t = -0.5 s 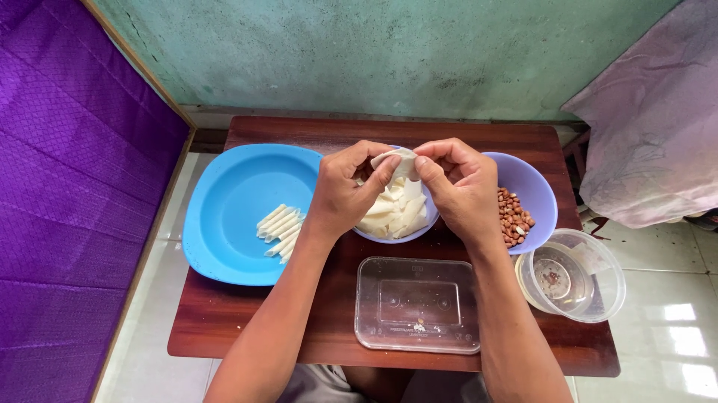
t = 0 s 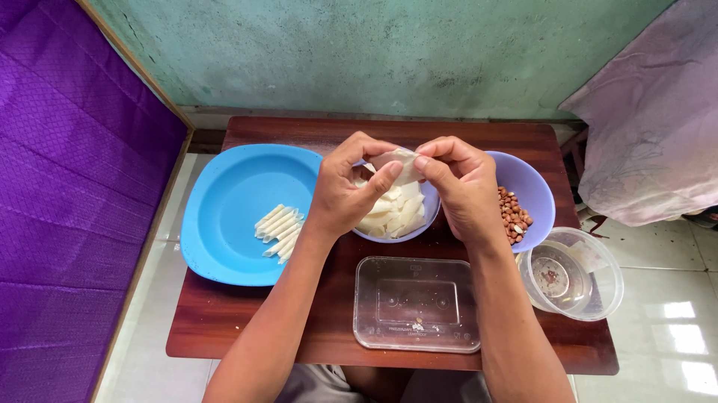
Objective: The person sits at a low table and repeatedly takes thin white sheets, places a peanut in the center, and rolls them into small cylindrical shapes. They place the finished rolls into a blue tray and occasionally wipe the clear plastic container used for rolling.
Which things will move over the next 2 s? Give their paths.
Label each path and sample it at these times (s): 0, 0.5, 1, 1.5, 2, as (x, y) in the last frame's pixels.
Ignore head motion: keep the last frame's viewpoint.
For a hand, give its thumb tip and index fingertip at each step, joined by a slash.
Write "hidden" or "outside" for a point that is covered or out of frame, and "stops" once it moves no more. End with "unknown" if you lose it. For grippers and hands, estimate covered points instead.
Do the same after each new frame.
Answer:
thin white wrapper sheet: (399, 165) (394, 171) (412, 172) (414, 173) (417, 176)
left hand: (402, 165)/(398, 149) (399, 162)/(399, 158) (405, 165)/(405, 160) (407, 166)/(407, 160) (407, 172)/(409, 168)

